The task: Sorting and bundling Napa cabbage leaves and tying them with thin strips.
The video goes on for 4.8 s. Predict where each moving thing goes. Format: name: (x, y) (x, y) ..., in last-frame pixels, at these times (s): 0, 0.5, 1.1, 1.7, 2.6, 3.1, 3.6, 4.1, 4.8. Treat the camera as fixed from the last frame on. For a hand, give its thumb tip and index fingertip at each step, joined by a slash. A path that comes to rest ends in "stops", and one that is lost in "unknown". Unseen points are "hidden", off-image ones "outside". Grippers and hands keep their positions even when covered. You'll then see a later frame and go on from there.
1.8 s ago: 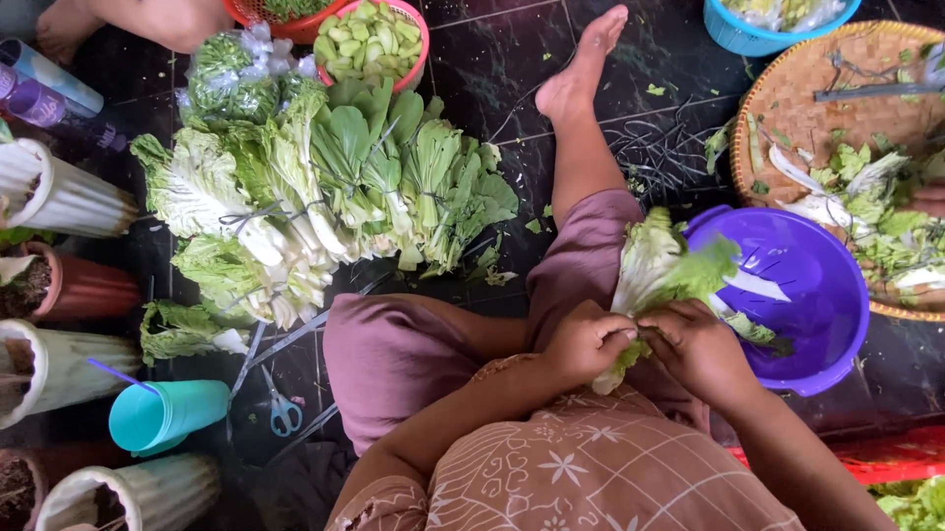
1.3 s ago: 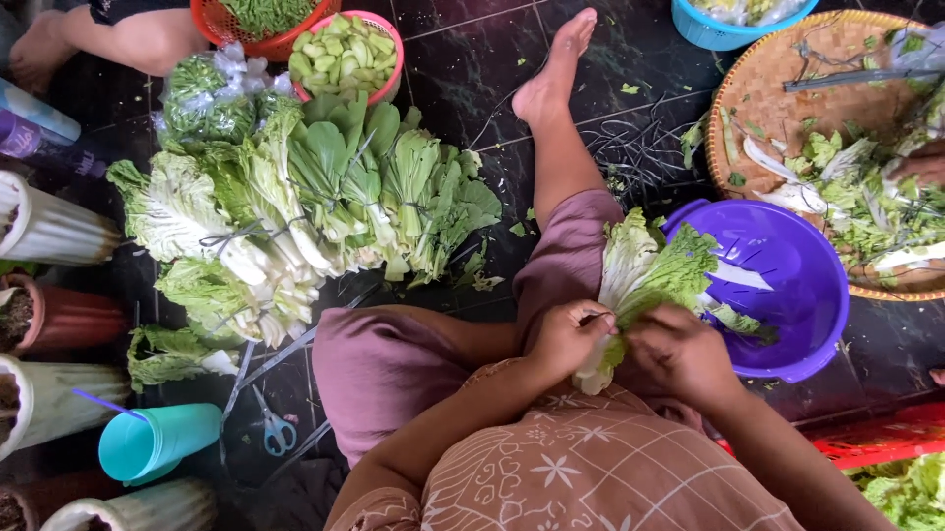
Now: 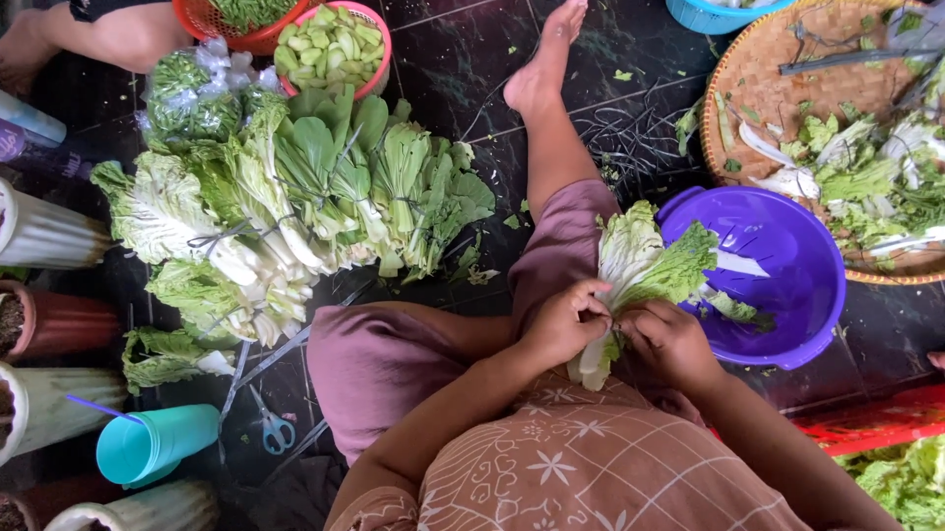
large pale Napa cabbage leaf bundle: (629, 285) (631, 283) (627, 281) (625, 285) (193, 212) (89, 148) (231, 193) (250, 199) hidden
small cabbage leaf scrap: (729, 305) (729, 305) (729, 305) (729, 305) (729, 305) (729, 305) (729, 305) (690, 271) (754, 258)
left hand: (609, 325)/(612, 288) (605, 324)/(605, 277) (591, 318)/(587, 274) (608, 358)/(597, 291) (249, 249)/(210, 237) (117, 178)/(27, 129) (287, 212)/(223, 200) (353, 241)/(324, 228) (417, 287)/(403, 262)
right hand: (617, 320)/(625, 325) (617, 318)/(618, 320) (629, 331)/(623, 335) (660, 323)/(653, 309) (605, 316)/(600, 293) (597, 312)/(591, 288) (587, 310)/(583, 281) (694, 286)/(691, 271) (741, 294)/(743, 298)

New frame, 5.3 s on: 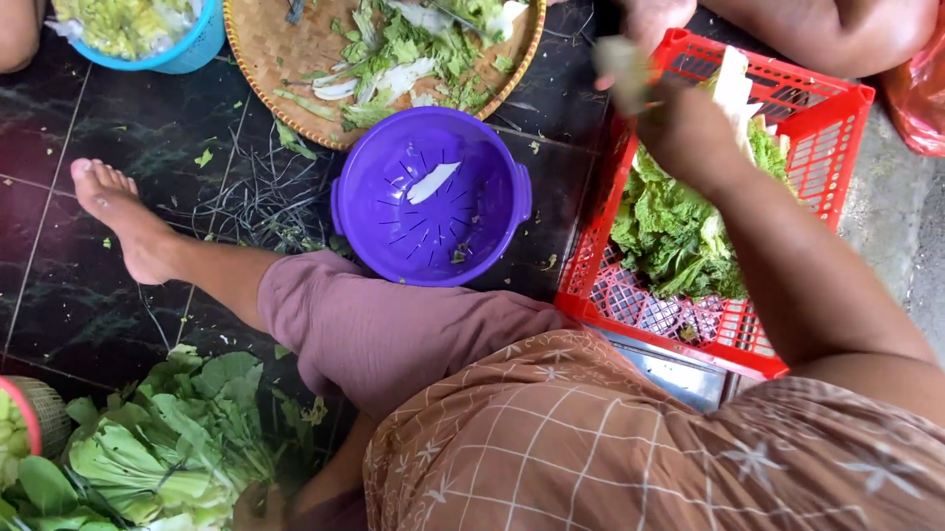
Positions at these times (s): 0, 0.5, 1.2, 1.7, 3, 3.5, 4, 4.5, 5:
purple plastic colander: (430, 196) (439, 195) (245, 151) (192, 151) stops
red plastic crate of cabbage leaves: (716, 207) (716, 207) (716, 207) (716, 207) (641, 194) (618, 241) (543, 192) (435, 227) (422, 253)
left hand: (289, 475)/(268, 468) (291, 488)/(277, 480) (304, 479)/(287, 470) (301, 484)/(286, 474) (306, 479)/(290, 471) (309, 491)/(295, 475) (312, 516)/(294, 496) (303, 496)/(291, 478) (310, 484)/(293, 476)
right hand: (636, 120)/(646, 107) (499, 258)/(474, 257) (289, 196)/(273, 193) (489, 171)/(491, 132) (623, 108)/(610, 71) (495, 320)/(532, 293) (476, 191)/(478, 181) (308, 191)/(347, 166) (327, 234)/(326, 228)

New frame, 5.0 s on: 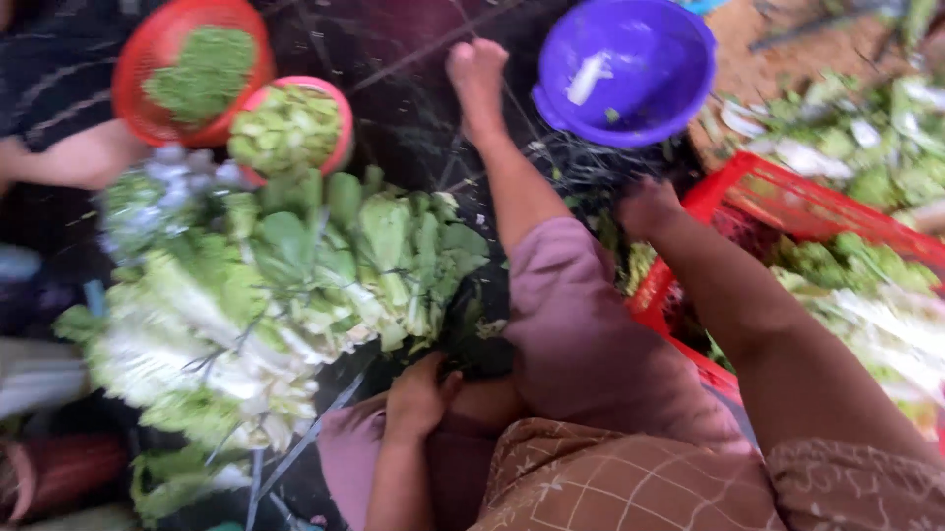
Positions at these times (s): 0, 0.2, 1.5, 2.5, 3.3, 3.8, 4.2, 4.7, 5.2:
small ragged Napa cabbage leaf bundle: hidden hidden hidden (868, 288) (860, 301) (929, 288) (855, 289) (838, 302) (862, 292)
thin grey tying strip: hidden (626, 187) (435, 424) (574, 381) (588, 357) stops
left hand: (459, 373)/(444, 354) (457, 369)/(442, 352) (380, 459)/(409, 426) (572, 383)/(587, 373) (556, 376)/(554, 353) (551, 380)/(549, 360) (554, 381)/(554, 362) stops
right hand: (628, 218)/(625, 212) (622, 204)/(622, 208) (465, 405)/(465, 403) (896, 340)/(908, 292) (898, 363)/(922, 336) outside (867, 371)/(896, 348) (849, 375)/(895, 335) (891, 366)/(892, 361)

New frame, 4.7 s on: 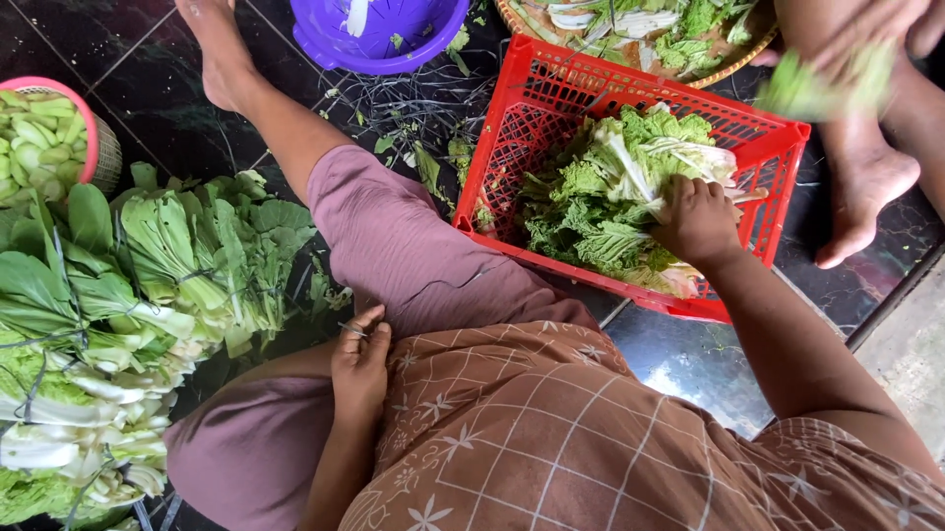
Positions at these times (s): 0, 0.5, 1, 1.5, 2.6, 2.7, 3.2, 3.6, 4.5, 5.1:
small ragged Napa cabbage leaf bundle: (628, 170) (625, 154) (548, 162) (358, 278) (376, 300) (376, 300) (376, 300) (376, 300) (374, 288) (377, 280)
thin grey tying strip: (413, 295) (414, 296) (413, 298) (375, 337) (391, 323) (401, 315) (408, 306) (397, 298) (402, 303) (413, 298)
left hand: (381, 323)/(380, 307) (383, 326)/(382, 309) (382, 323)/(386, 312) (389, 328)/(382, 315) (392, 323)/(391, 317) (387, 322)/(388, 317) (393, 315)/(397, 310) (414, 300)/(409, 294) (405, 289)/(408, 284) (405, 305)/(404, 299)
right hand: (650, 232)/(676, 185) (660, 213)/(665, 209) (547, 235)/(551, 227) (384, 329)/(413, 272) (482, 269)/(467, 255) (489, 266)/(478, 254) (466, 269)/(457, 265) (402, 311)/(394, 295) (414, 326)/(407, 319) (429, 291)/(430, 289)

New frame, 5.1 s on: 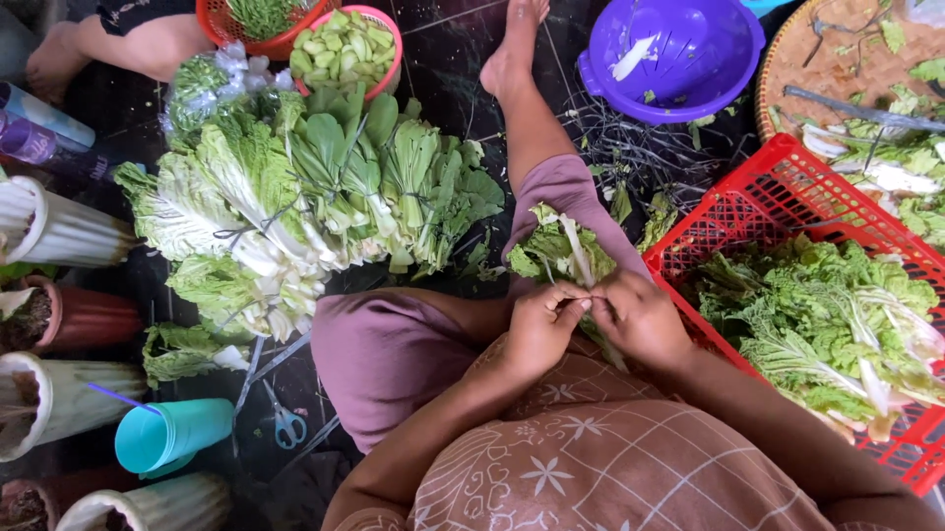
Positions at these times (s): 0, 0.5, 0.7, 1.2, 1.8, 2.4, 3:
left hand: (585, 297)/(587, 291) (574, 292)/(582, 289) (580, 297)/(585, 294) (571, 298)/(576, 298) (590, 288)/(583, 290) (583, 285)/(586, 290) (578, 276)/(579, 284)
right hand: (597, 299)/(600, 298) (596, 300)/(595, 293) (591, 300)/(591, 283) (620, 285)/(619, 284) (627, 280)/(626, 273) (589, 293)/(585, 281) (597, 297)/(593, 298)

